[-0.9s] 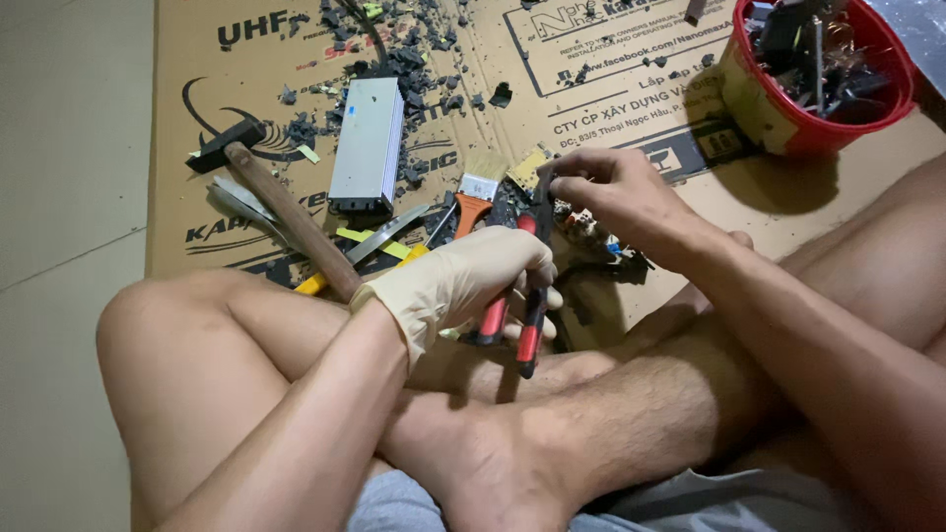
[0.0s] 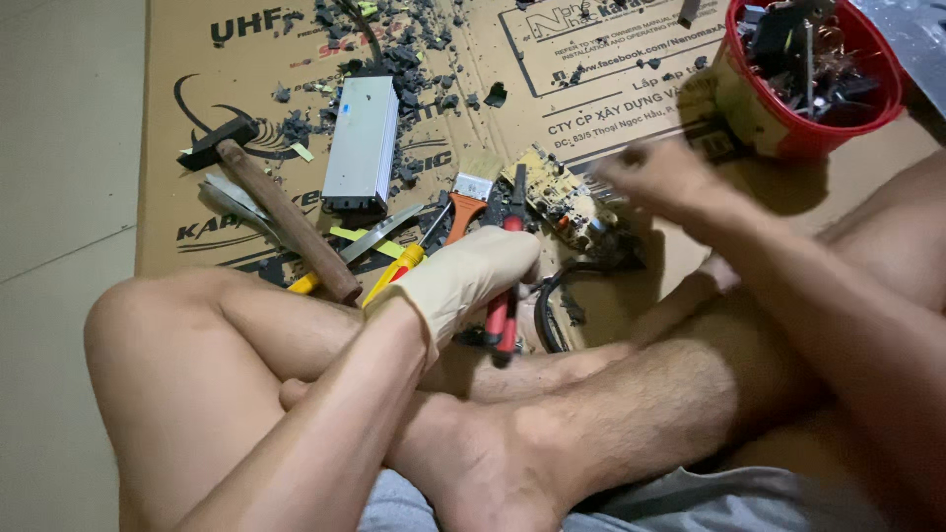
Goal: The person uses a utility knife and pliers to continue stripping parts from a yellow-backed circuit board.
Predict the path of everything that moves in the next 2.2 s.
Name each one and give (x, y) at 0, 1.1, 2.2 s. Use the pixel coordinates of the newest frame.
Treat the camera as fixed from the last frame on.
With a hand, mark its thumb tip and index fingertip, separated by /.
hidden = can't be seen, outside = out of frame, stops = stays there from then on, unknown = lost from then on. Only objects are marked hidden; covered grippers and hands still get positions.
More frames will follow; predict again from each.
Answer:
red and black pliers: (508, 266) (519, 236) (510, 255)
yellow-backed circuit board: (568, 207) (551, 194) (546, 188)
left hand: (526, 279)/(501, 249) (530, 236)/(481, 222) (530, 242)/(517, 245)
right hand: (589, 176)/(610, 185) (558, 215)/(563, 211) (565, 213)/(571, 220)

